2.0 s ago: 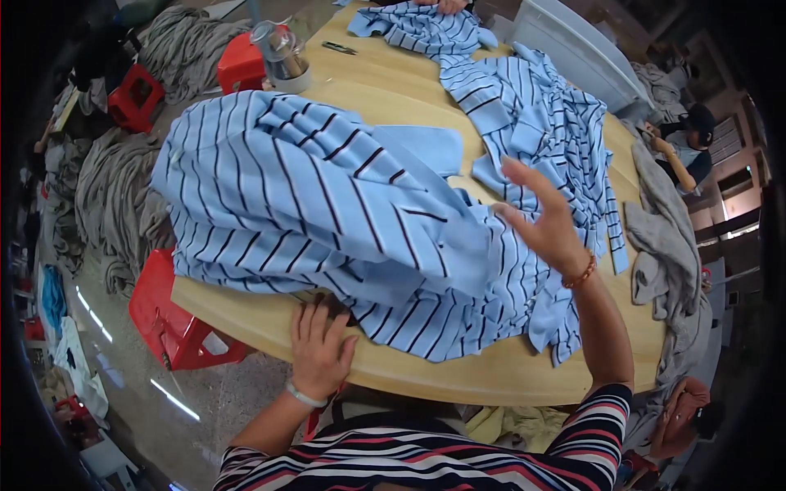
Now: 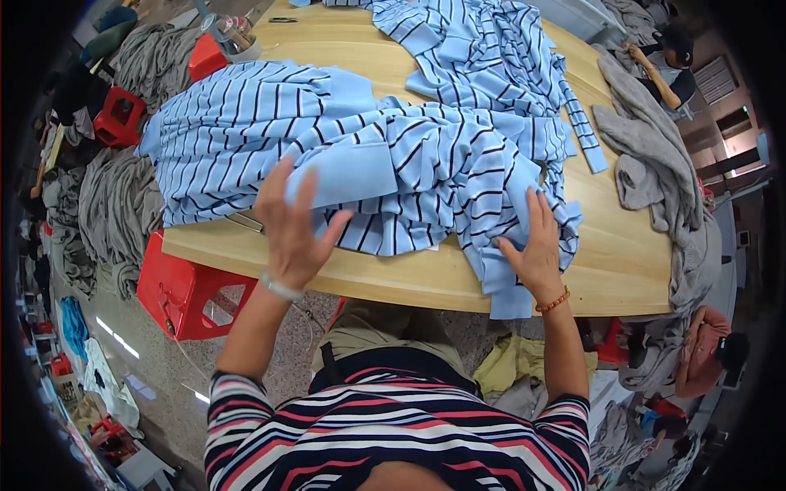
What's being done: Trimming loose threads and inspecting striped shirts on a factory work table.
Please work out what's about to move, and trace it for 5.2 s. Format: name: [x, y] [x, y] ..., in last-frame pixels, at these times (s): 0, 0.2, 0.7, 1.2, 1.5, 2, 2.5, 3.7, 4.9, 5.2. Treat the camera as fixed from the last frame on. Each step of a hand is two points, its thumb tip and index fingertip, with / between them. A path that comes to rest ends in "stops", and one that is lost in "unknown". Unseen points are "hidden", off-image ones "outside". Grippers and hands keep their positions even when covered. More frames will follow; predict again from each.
light blue striped polo shirt: [436, 178] [445, 191] [454, 214] [425, 225] [418, 232] [414, 236] [432, 244] [441, 232] [438, 233] [431, 232]
small metal thread snips with black end: [248, 222] [248, 222] [248, 222] [248, 222] [254, 238] [258, 262] [433, 383] [436, 289] [428, 281] [401, 308]
left hand: [334, 203]/[317, 166] [336, 166]/[343, 140] [269, 176]/[253, 151] [270, 243]/[267, 219] [260, 237]/[261, 224] [278, 256]/[280, 245] [419, 381]/[435, 386] [387, 240]/[388, 242] [367, 243]/[365, 228] [350, 261]/[348, 252]
right hand: [504, 237]/[529, 191] [523, 221]/[530, 198] [599, 182]/[603, 166] [525, 242]/[526, 217] [488, 247]/[482, 230] [402, 289]/[389, 267] [418, 391]/[385, 362] [436, 304]/[432, 273] [431, 291]/[429, 269] [412, 305]/[410, 280]

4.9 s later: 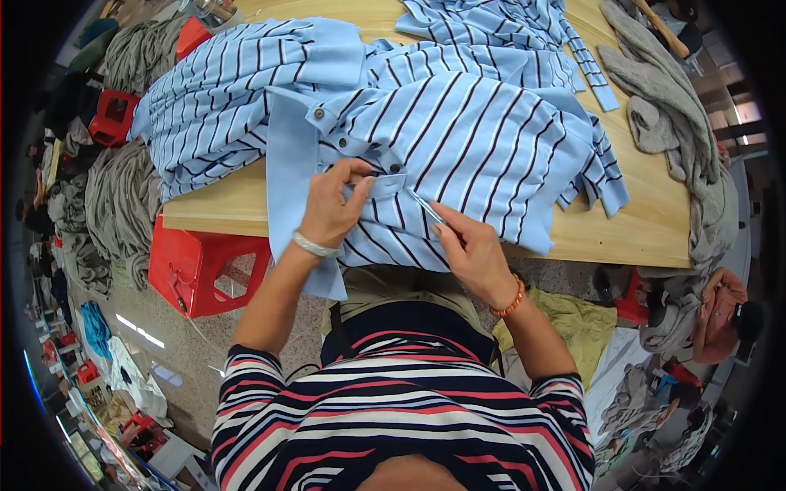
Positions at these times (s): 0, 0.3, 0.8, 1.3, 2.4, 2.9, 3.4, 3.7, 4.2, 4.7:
light blue striped polo shirt: [442, 166] [434, 165] [431, 163] [429, 160] [427, 162] [424, 167] [420, 166] [418, 164] [429, 166] [416, 168]
small metal thread snips with black end: [430, 210] [405, 234] [384, 214] [371, 206] [384, 209] [399, 235] [345, 220] [342, 218] [382, 210] [325, 263]
left hand: [366, 183]/[363, 168] [350, 203]/[347, 195] [350, 195]/[353, 190] [346, 197]/[353, 188] [331, 220]/[336, 207] [310, 212]/[318, 202] [323, 220]/[324, 201] [328, 226]/[330, 207] [304, 233]/[308, 222] [292, 247]/[299, 245]
right hand: [439, 229]/[435, 206] [419, 245]/[414, 218] [388, 228]/[387, 205] [379, 221]/[376, 195] [393, 214]/[387, 193] [418, 247]/[403, 229] [359, 238]/[351, 214] [353, 232]/[343, 211] [394, 223]/[386, 207] [343, 275]/[331, 253]

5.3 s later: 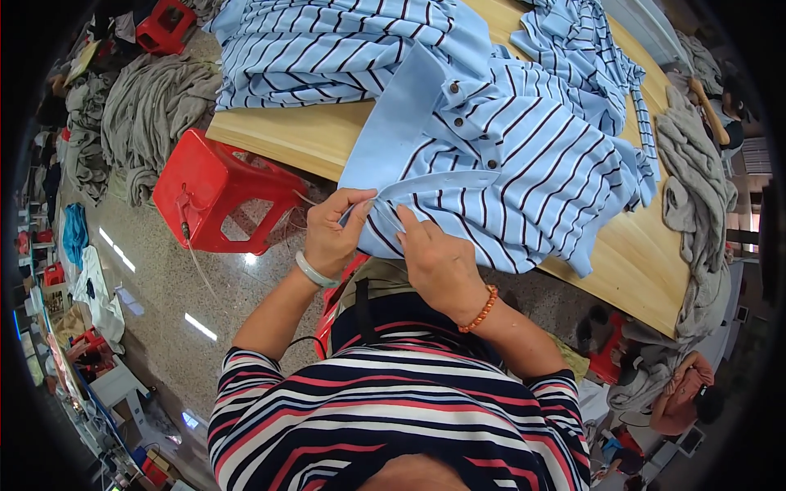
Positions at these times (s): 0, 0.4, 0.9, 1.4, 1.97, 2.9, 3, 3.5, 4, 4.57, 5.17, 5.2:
small metal thread snips with black end: [393, 215] [388, 215] [424, 232] [430, 242] [392, 243] [366, 226] [370, 229] [490, 218] [472, 244] [301, 135] [324, 114] [324, 114]
left hand: [369, 204]/[374, 194] [374, 209]/[383, 198] [339, 210]/[346, 210] [361, 226]/[365, 219] [342, 215]/[348, 212] [347, 226]/[352, 218] [350, 227]/[355, 218] [344, 206]/[345, 193] [407, 210]/[404, 200] [373, 236]/[371, 235] [437, 214]/[439, 173] [448, 208]/[452, 166]
right hand: [402, 240]/[402, 210] [394, 221]/[390, 203] [442, 239]/[429, 224] [448, 250]/[436, 232] [412, 263]/[405, 236] [375, 241]/[367, 212] [377, 240]/[371, 211] [489, 238]/[488, 211] [484, 260]/[476, 234] [323, 137]/[317, 127] [482, 191]/[478, 177] [482, 194]/[477, 179]

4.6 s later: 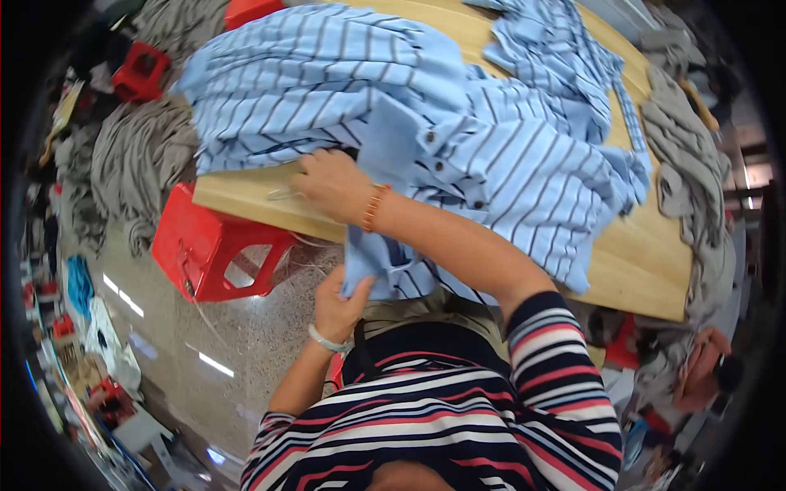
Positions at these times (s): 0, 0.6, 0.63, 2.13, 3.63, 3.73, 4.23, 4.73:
light blue striped polo shirt: [497, 203] [492, 199] [493, 199] [510, 211] [503, 217] [505, 212] [541, 202] [541, 193]
small metal thread snips with black end: [287, 193] [306, 173] stops
left hand: [372, 283]/[370, 281] [430, 259]/[427, 222] [441, 251]/[440, 211] [491, 258]/[487, 255] [452, 277]/[456, 256] [459, 264]/[463, 243] [454, 243]/[456, 240] [447, 254]/[451, 248]
right hand: [310, 191]/[302, 182] [473, 228]/[467, 214] [473, 230]/[467, 216] [504, 260]/[504, 243] [481, 277]/[480, 270] [485, 274]/[483, 264] [476, 266]/[476, 254] [467, 266]/[470, 256]

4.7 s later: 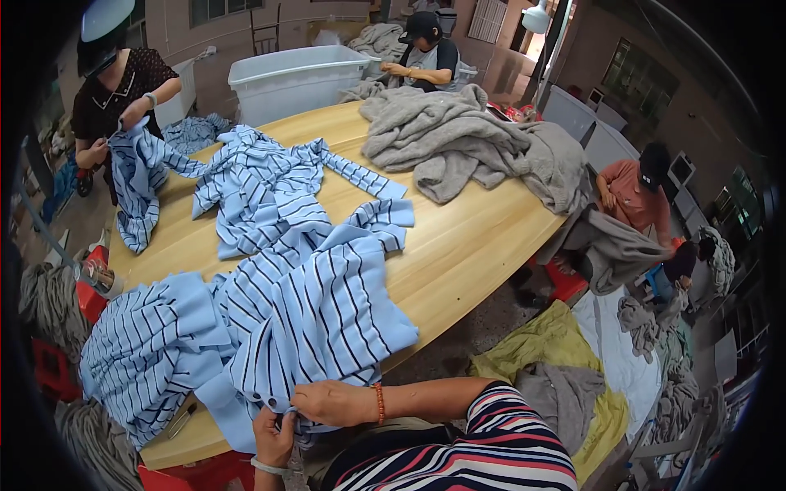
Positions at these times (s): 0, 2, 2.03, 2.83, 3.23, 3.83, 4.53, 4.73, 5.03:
light blue striped polo shirt: [307, 325] [308, 339] [309, 336] [317, 333] [323, 333] [302, 360] [297, 369] [296, 365] [312, 347]
left hand: [293, 415]/[292, 410] [265, 406]/[268, 405] [262, 402]/[267, 402] [275, 423]/[276, 423] [279, 427]/[275, 429] [292, 427]/[289, 425] [299, 454]/[290, 442] [296, 456]/[295, 442] [266, 435]/[282, 417]
right hand: [310, 412]/[305, 406] [302, 435]/[292, 430] [301, 436]/[291, 431] [293, 427]/[290, 420] [300, 425]/[300, 419] [314, 419]/[299, 421] [301, 437]/[290, 437] [306, 442]/[297, 441] [305, 447]/[293, 444]

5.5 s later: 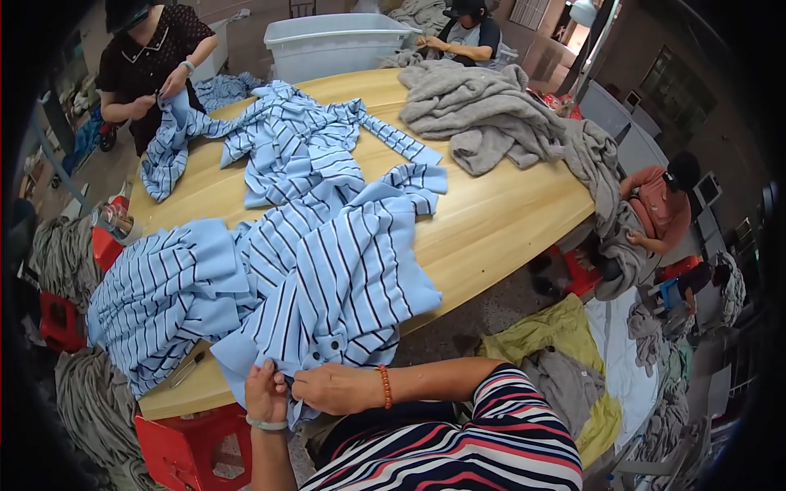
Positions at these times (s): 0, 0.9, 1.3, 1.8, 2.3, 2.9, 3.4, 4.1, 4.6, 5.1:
light blue striped polo shirt: [338, 282] [334, 283] [320, 308] [318, 314] [312, 318] [317, 319] [311, 322] [318, 317] [329, 304] [328, 302]
left hand: [266, 362]/[264, 361] [290, 392]/[286, 385] [292, 389]/[297, 379] [296, 398]/[295, 396] [302, 414]/[298, 406] [269, 379]/[275, 365] [275, 383]/[277, 369] [285, 377]/[286, 369] [285, 395]/[287, 394] [300, 403]/[291, 387]
right hand: [310, 400]/[301, 394] [306, 390]/[304, 384] [311, 385]/[300, 381] [321, 374]/[318, 368] [307, 411]/[297, 409] [319, 399]/[307, 397] [322, 400]/[308, 400] [331, 408]/[317, 405] [308, 404]/[290, 392] [308, 393]/[297, 382]

